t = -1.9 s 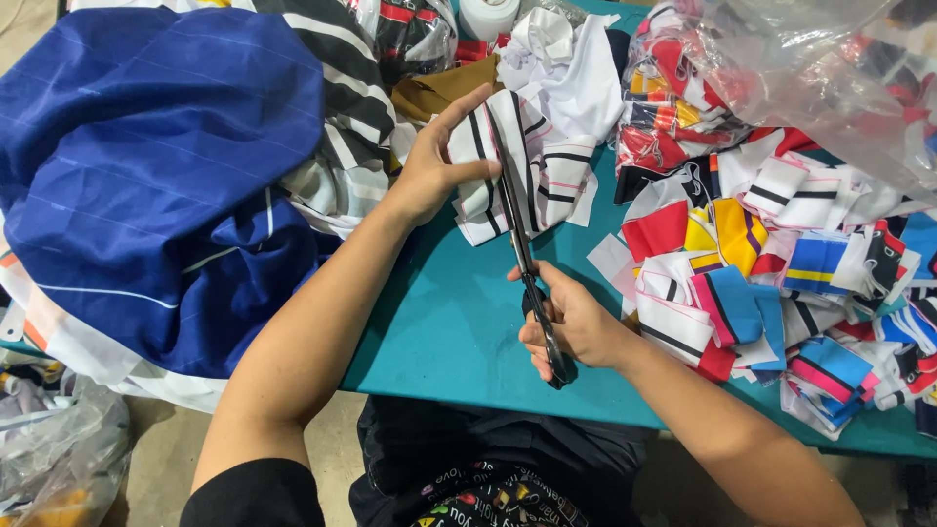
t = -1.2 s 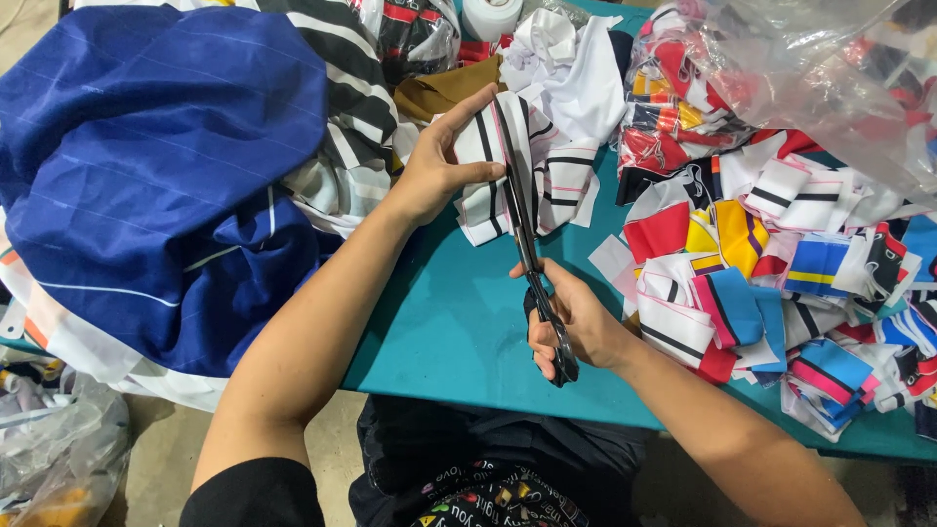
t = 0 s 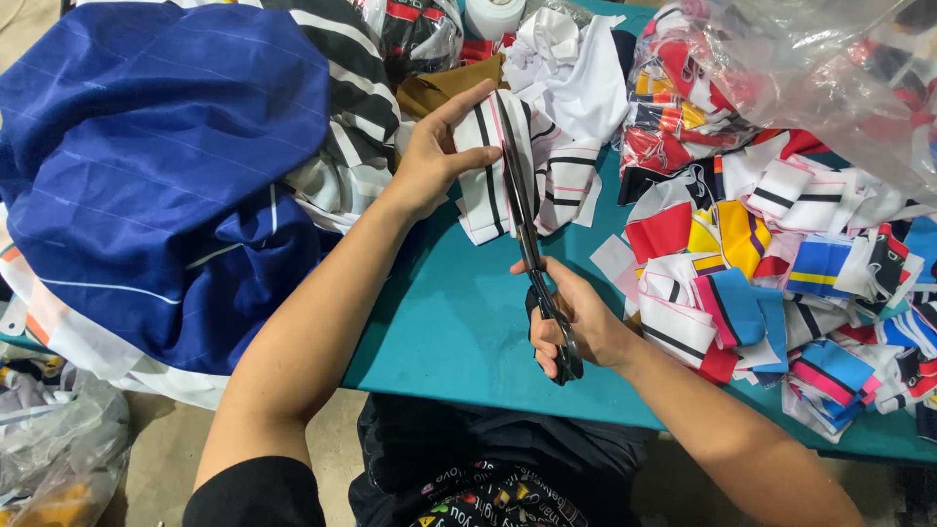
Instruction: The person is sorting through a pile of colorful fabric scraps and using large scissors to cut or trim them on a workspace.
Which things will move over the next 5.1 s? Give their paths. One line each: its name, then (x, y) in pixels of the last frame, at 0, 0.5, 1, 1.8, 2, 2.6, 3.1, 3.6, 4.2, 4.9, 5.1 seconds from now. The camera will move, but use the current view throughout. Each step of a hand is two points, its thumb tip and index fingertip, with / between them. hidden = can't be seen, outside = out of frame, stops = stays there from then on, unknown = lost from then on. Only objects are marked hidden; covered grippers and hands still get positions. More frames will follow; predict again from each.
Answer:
left hand: (497, 156)/(493, 87) (505, 168)/(495, 90) (506, 169)/(497, 90) (500, 163)/(497, 87) (500, 168)/(496, 89) (495, 153)/(495, 87) (493, 145)/(490, 94) (502, 168)/(497, 91) (503, 173)/(496, 90) (501, 169)/(495, 87) (488, 132)/(479, 77)
right hand: (541, 329)/(513, 281) (529, 323)/(515, 282) (522, 330)/(513, 283) (523, 333)/(511, 276) (529, 332)/(510, 278) (520, 333)/(509, 279) (539, 337)/(502, 283) (560, 338)/(518, 292) (551, 334)/(515, 287) (536, 330)/(513, 284) (528, 330)/(510, 284)

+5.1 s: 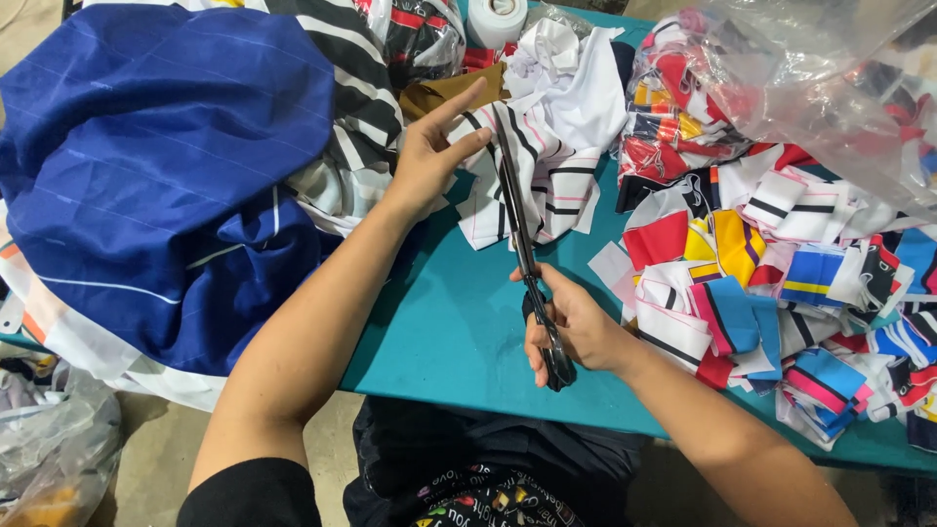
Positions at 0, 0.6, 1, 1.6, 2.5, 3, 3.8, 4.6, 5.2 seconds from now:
left hand: (491, 138)/(483, 84) (502, 164)/(492, 86) (508, 175)/(496, 90) (506, 180)/(500, 93) (495, 152)/(493, 99) (501, 176)/(498, 95) (502, 178)/(499, 96) (500, 167)/(495, 94) (505, 187)/(496, 92)
right hand: (528, 334)/(511, 288) (553, 339)/(513, 290) (555, 338)/(516, 289) (538, 336)/(515, 289) (526, 340)/(512, 288) (540, 336)/(512, 287) (522, 342)/(511, 289) (547, 336)/(511, 283) (542, 336)/(517, 290)

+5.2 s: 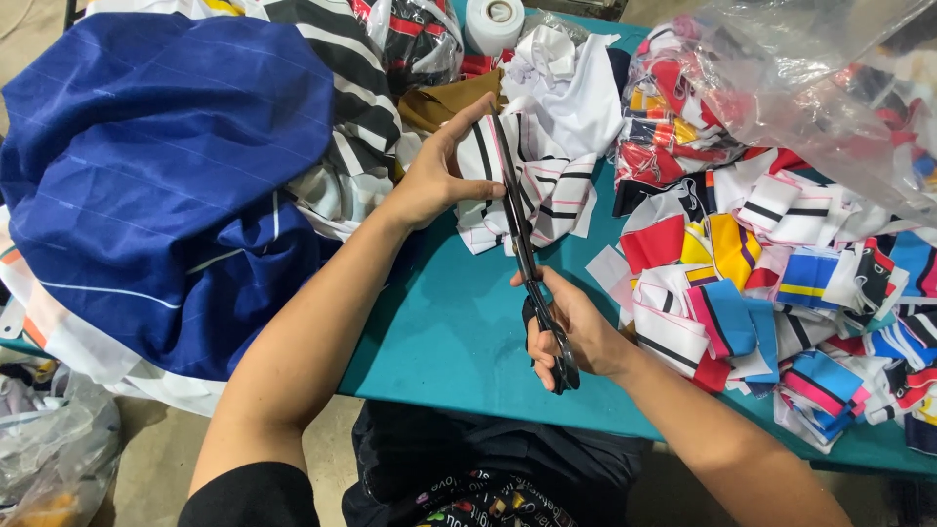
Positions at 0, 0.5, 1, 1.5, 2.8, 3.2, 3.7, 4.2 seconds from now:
left hand: (501, 191)/(492, 97) (504, 195)/(494, 98) (504, 198)/(495, 100) (473, 125)/(479, 103) (493, 163)/(506, 101) (497, 167)/(506, 102) (501, 167)/(501, 104) (506, 177)/(506, 100)
right hand: (538, 339)/(514, 293) (519, 341)/(511, 293) (517, 343)/(509, 289) (531, 345)/(496, 291) (552, 334)/(505, 296) (544, 338)/(503, 296) (537, 337)/(487, 268) (539, 329)/(497, 273)

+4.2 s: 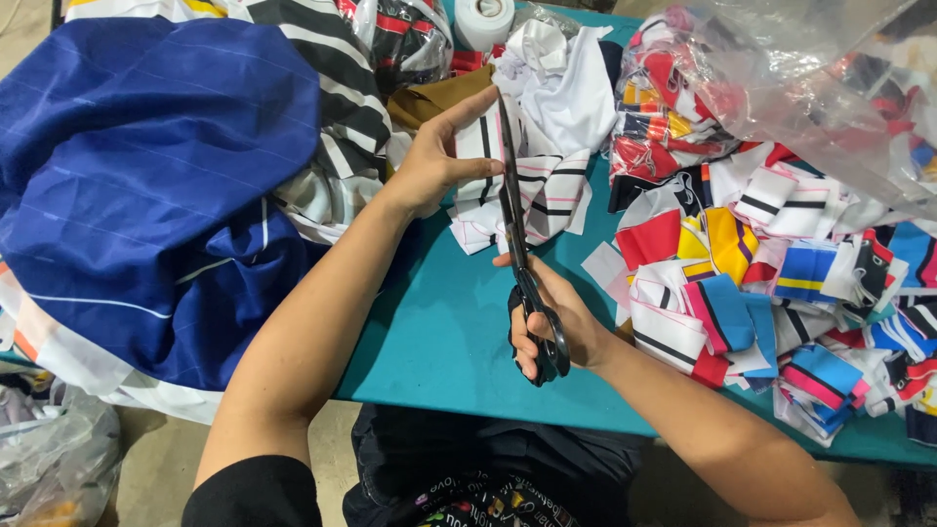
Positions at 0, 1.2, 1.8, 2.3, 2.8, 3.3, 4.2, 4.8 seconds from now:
white fabric with black and pink stripes: (488, 164) (492, 166) (488, 166) (486, 168) (504, 169) (506, 171) (505, 168) (507, 178)
left hand: (501, 170)/(498, 91) (505, 172)/(499, 89) (501, 154)/(496, 93) (488, 109)/(498, 121) (499, 116)/(511, 128) (498, 119)/(515, 129) (499, 115)/(515, 123) (508, 132)/(519, 126)
right hand: (537, 324)/(494, 267) (524, 310)/(497, 268) (512, 316)/(492, 264) (512, 331)/(491, 263) (519, 324)/(499, 258) (516, 319)/(500, 259) (506, 322)/(498, 258) (514, 314)/(501, 257)

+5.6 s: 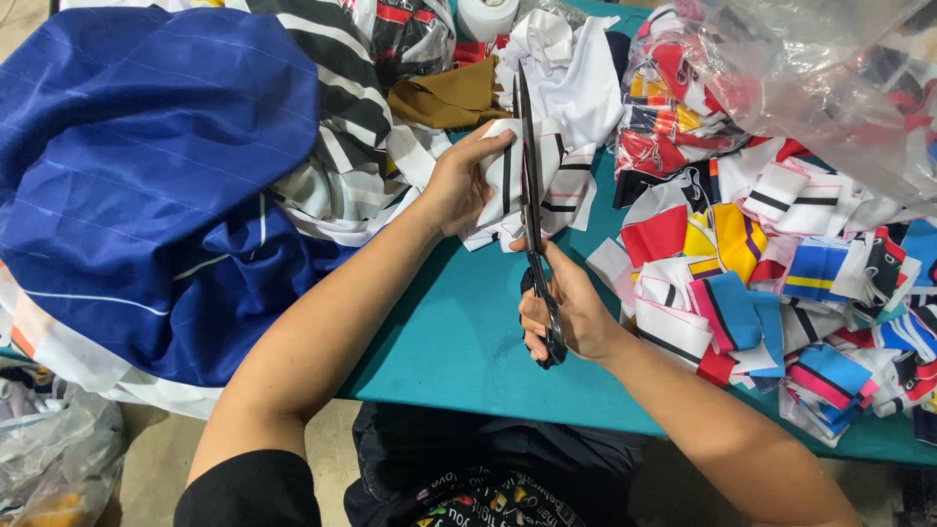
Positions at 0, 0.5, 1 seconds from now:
large black scissors: (533, 234) (534, 233) (579, 165)
white fabric with black and pink stripes: (515, 176) (516, 180) (534, 193)
left hand: (513, 132)/(522, 120) (520, 136)/(526, 131) (533, 197)/(537, 194)
right hand: (519, 306)/(507, 252) (517, 298)/(511, 238) (547, 253)/(600, 173)

